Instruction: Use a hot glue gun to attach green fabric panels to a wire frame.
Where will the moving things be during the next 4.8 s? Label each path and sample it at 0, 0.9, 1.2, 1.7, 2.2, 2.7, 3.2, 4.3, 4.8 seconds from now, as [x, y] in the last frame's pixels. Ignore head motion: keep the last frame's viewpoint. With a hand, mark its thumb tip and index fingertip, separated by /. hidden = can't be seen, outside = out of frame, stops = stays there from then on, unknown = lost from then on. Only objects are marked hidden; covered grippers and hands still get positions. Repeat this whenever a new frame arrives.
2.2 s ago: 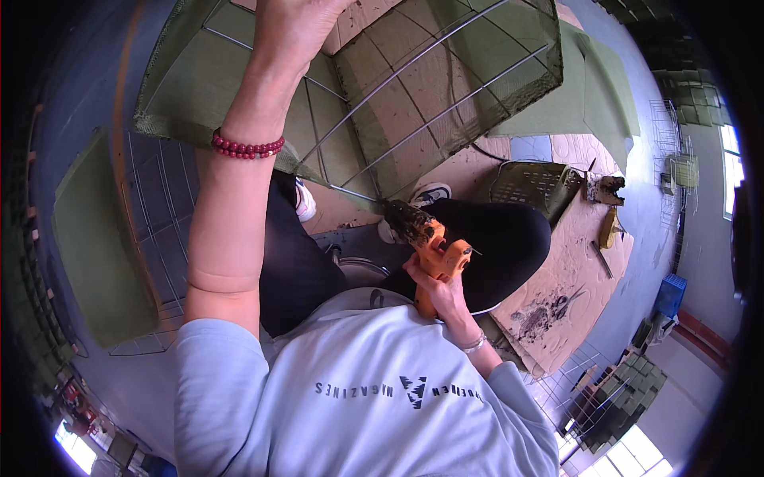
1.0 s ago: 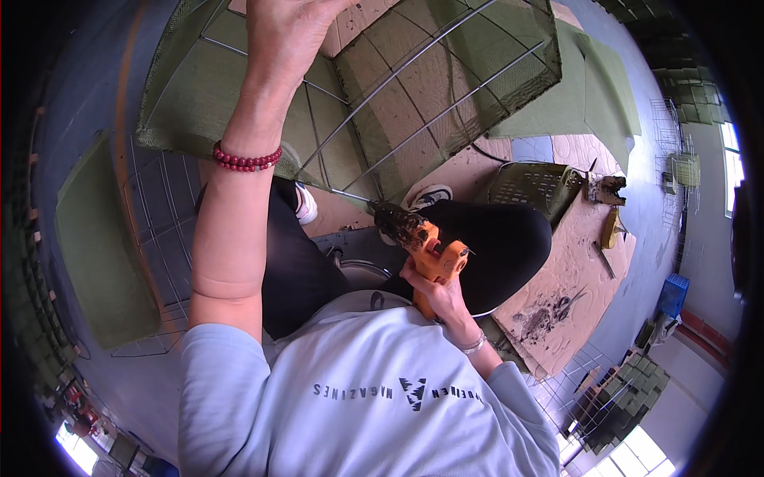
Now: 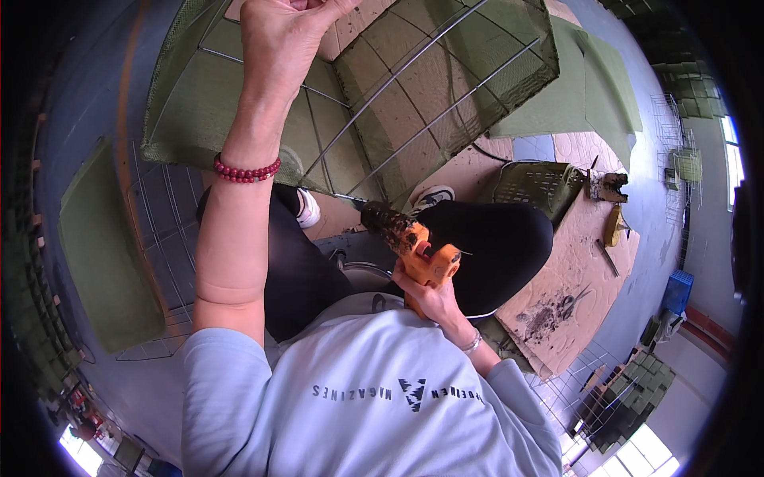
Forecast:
wire frame box covered in green fabric: [352, 82] [354, 75] [359, 76] [363, 76] [368, 76] [371, 74] [364, 75] [347, 84] [341, 87]
orange hot glue gun: [413, 244] [398, 242] [390, 239] [380, 239] [372, 237] [375, 236] [406, 244] [440, 240] [460, 231]
left hand: outside outside [349, 0]/[331, 0] outside outside outside outside outside outside
right hand: [394, 276]/[400, 262] [381, 278]/[388, 262] [375, 274]/[381, 261] [369, 276]/[377, 261] [360, 274]/[366, 256] [364, 274]/[369, 257] [388, 276]/[394, 261] [419, 266]/[430, 257] [437, 255]/[451, 247]

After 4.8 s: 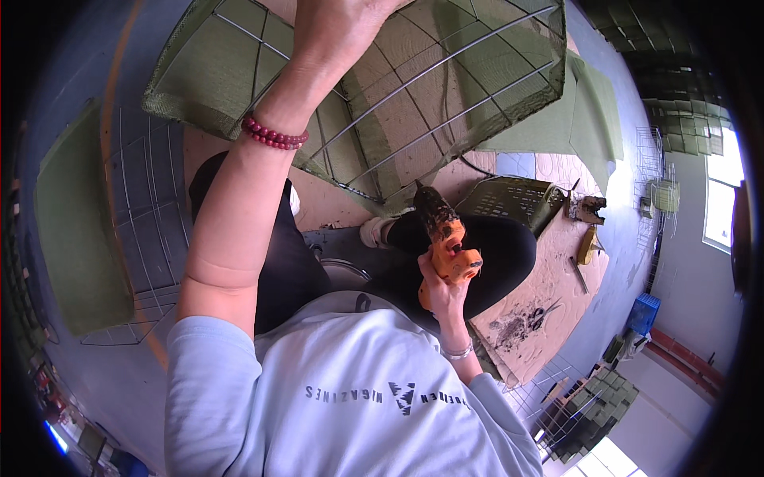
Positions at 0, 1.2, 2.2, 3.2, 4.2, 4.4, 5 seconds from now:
orange hot glue gun: [446, 236] [450, 225] [443, 235] [439, 238] [427, 240] [440, 240] [439, 238]
right hand: [423, 258]/[435, 251] [432, 242]/[449, 236] [420, 260]/[444, 251] [417, 261]/[437, 252] [408, 268]/[431, 253] stops

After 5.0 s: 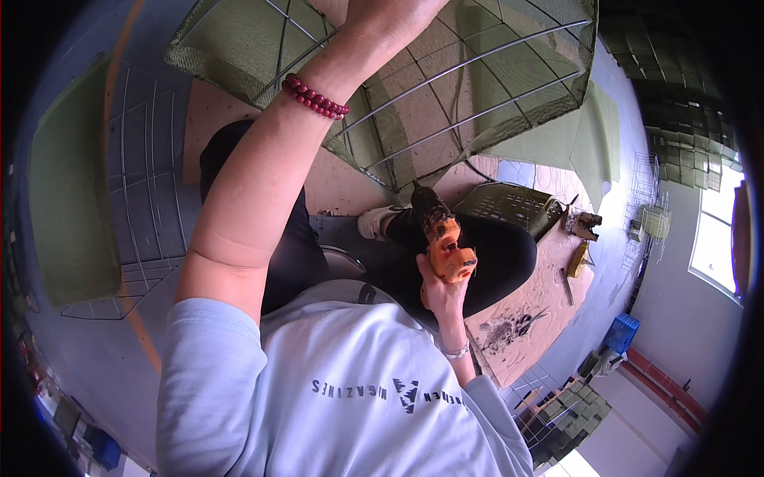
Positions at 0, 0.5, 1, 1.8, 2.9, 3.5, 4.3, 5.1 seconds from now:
wire frame box covered in green fabric: [392, 67] [392, 67] [389, 67] [381, 60] outside outside outside [440, 4]
orange hot glue gun: [443, 234] [448, 232] [446, 233] [455, 242] [571, 250] [566, 244] [571, 254] [571, 254]
right hand: [415, 261]/[433, 251] [423, 256]/[437, 249] [423, 256]/[435, 250] [429, 265]/[438, 253] [566, 243]/[562, 237] [564, 241]/[557, 248] [542, 8]/[541, 1] [553, 83]/[569, 67]

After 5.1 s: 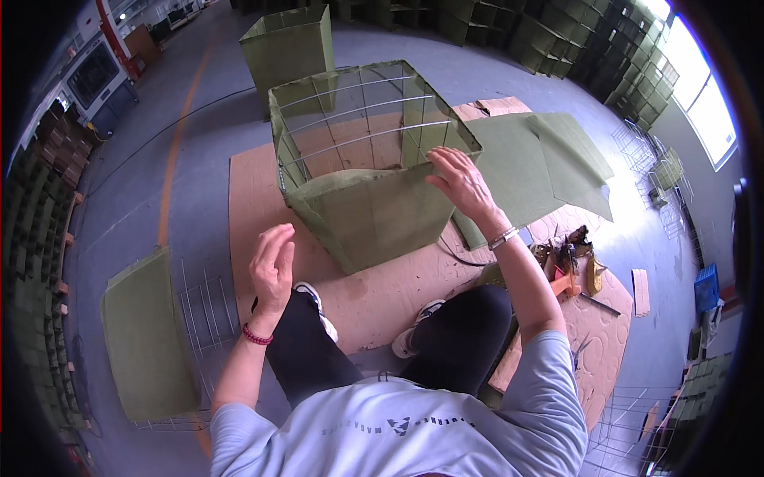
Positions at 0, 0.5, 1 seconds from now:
left hand: [289, 241]/[290, 232] [243, 215]/[247, 208] unknown
right hand: [434, 178]/[437, 156] [580, 406]/[579, 409] [485, 447]/[467, 448]

